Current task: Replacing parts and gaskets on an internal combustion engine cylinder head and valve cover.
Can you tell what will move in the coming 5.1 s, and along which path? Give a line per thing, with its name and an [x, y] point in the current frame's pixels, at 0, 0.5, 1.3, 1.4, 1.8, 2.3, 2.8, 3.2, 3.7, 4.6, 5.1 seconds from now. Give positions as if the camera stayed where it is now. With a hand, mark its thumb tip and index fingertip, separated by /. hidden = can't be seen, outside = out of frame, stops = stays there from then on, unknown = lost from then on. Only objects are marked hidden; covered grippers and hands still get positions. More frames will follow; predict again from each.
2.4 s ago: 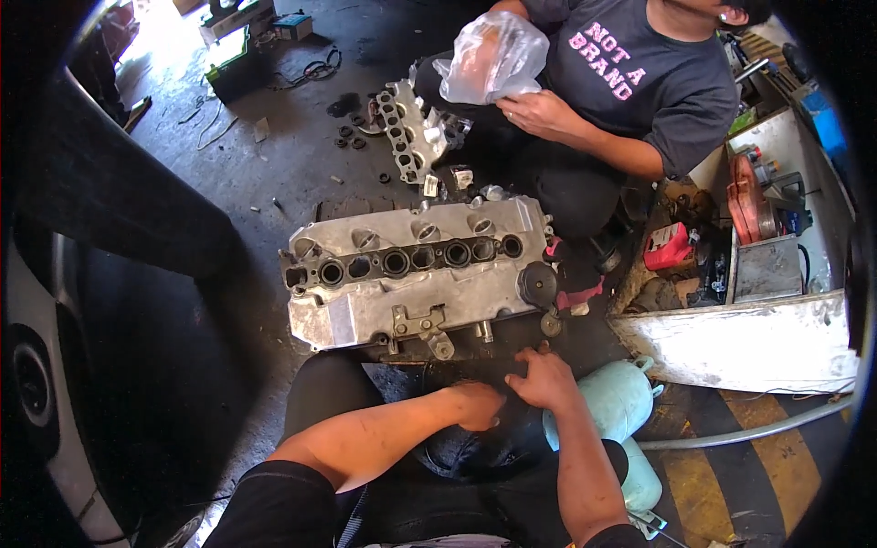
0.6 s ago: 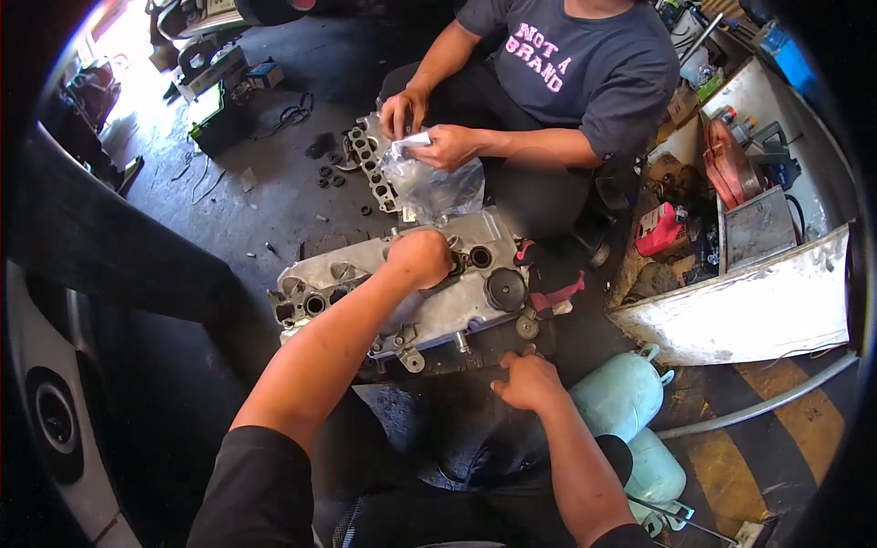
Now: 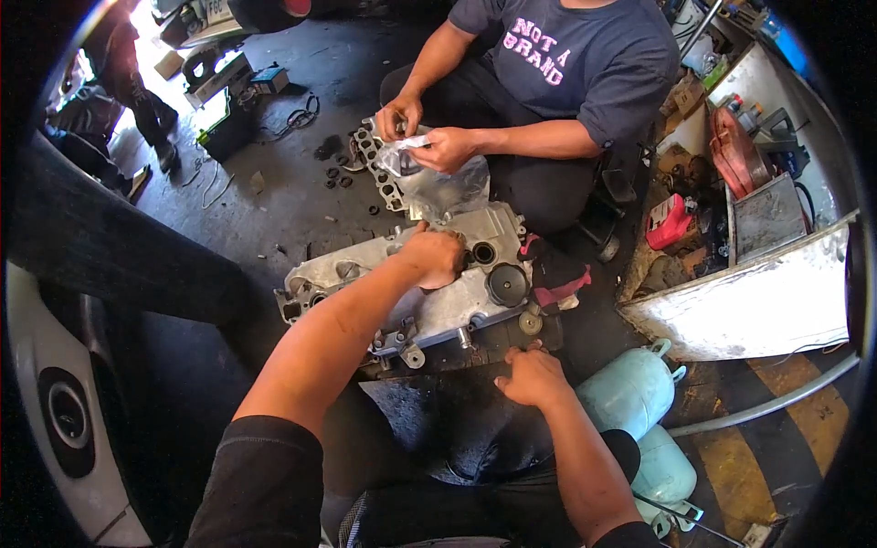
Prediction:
left hand: [450, 265]/[449, 259] [355, 216]/[352, 202] [443, 272]/[443, 268] [440, 266]/[439, 263] [357, 219]/[349, 212] [447, 263]/[442, 251] [441, 256]/[437, 251] [295, 235]/[289, 213] [298, 425]/[294, 441] [294, 468]/[272, 468] [312, 484]/[301, 480]
right hand: [502, 382]/[515, 360] [501, 381]/[514, 359] [501, 379]/[513, 358] [501, 379]/[513, 358] [496, 378]/[508, 357] [500, 378]/[512, 356] [500, 376]/[512, 356] [500, 375]/[512, 356] [475, 390]/[487, 380] [396, 448]/[385, 448] [403, 467]/[386, 459]

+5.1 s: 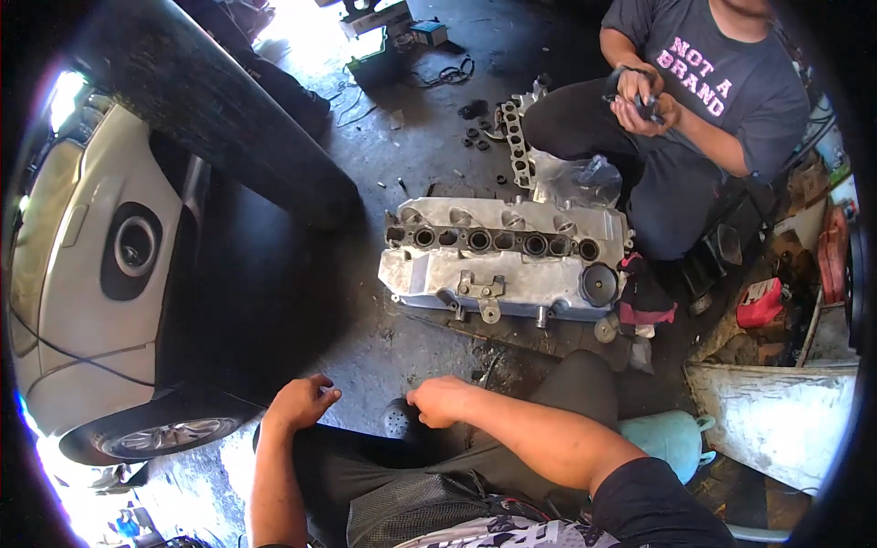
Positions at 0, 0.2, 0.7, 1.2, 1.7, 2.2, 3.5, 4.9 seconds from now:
silver aluminum valve cover: [503, 258] [503, 258] [503, 258] [503, 258] [503, 258] [503, 258] [531, 225] [524, 251]
left hand: [338, 394]/[329, 388] [346, 395]/[336, 388] [419, 404]/[411, 383] [430, 456]/[459, 404] [439, 449]/[462, 403] [435, 434]/[455, 389] [311, 187]/[363, 169] [368, 187]/[404, 198]
right hand: [428, 417]/[416, 404] [427, 416]/[416, 404] [435, 397]/[428, 389] [408, 452]/[396, 433] [404, 451]/[390, 432] [395, 438]/[383, 418] [710, 270]/[703, 277] [680, 333]/[660, 321]

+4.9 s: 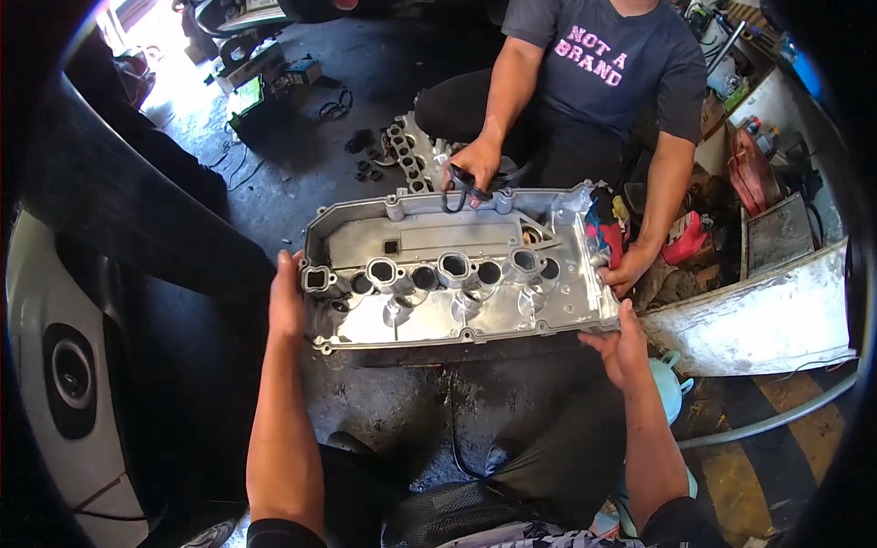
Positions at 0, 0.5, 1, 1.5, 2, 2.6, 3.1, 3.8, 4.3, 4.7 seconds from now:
silver aluminum valve cover: [456, 271] [461, 290] [464, 284] stops
left hand: [289, 252]/[326, 252] [319, 290]/[311, 288] [476, 352]/[451, 312] [474, 341]/[449, 306] [473, 434]/[468, 390] [470, 442]/[464, 397] [468, 445]/[456, 403] [471, 446]/[455, 408] [467, 446]/[452, 409] [464, 449]/[453, 410]
right hand: [629, 299]/[606, 294] [535, 384]/[547, 387] [485, 443]/[495, 437] [484, 444]/[495, 439] [470, 444]/[464, 434] [473, 442]/[465, 430] [466, 443]/[470, 430] [476, 446]/[464, 426] [467, 446]/[464, 431] [460, 442]/[461, 430]

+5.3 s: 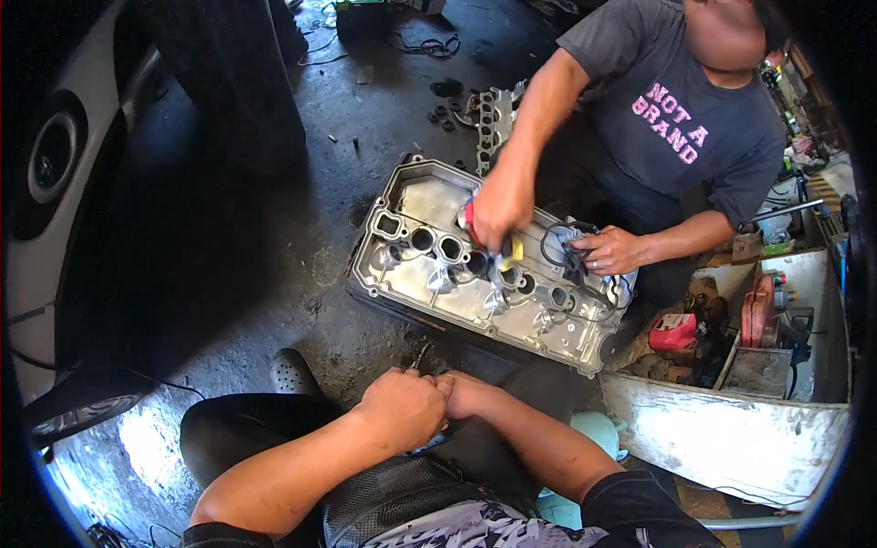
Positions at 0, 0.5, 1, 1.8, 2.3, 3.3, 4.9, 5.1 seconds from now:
left hand: [439, 423]/[441, 379] [437, 424]/[445, 377] [438, 424]/[446, 380] [453, 403]/[458, 355] [463, 301]/[475, 254] [450, 261]/[466, 241] [439, 271]/[442, 267] [382, 349]/[395, 323]
right hand: [423, 399]/[432, 399] [423, 402]/[427, 399] [427, 400]/[429, 402] [424, 408]/[412, 390] [422, 401]/[425, 394] stops

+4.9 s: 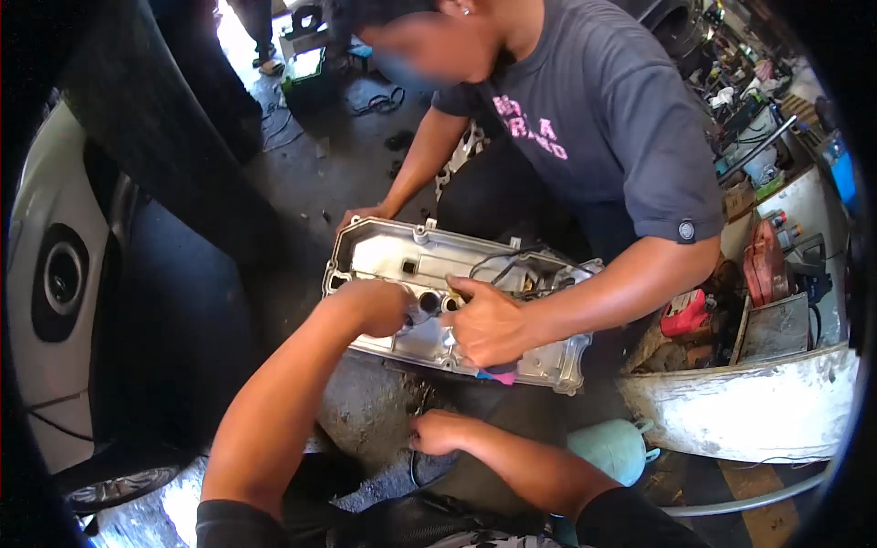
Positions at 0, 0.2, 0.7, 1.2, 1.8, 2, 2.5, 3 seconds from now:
left hand: [389, 319]/[395, 314] [337, 398]/[351, 373] [315, 399]/[315, 367] [316, 393]/[317, 361] [316, 392]/[318, 359] [316, 393]/[317, 362] [297, 361]/[303, 335] [309, 265]/[312, 252]
right hand: [412, 443]/[417, 437] [410, 447]/[411, 436] [416, 451]/[416, 439] [414, 447]/[416, 436] [417, 447]/[419, 438] [417, 446]/[420, 440] [424, 439]/[425, 430] [430, 459]/[436, 451]

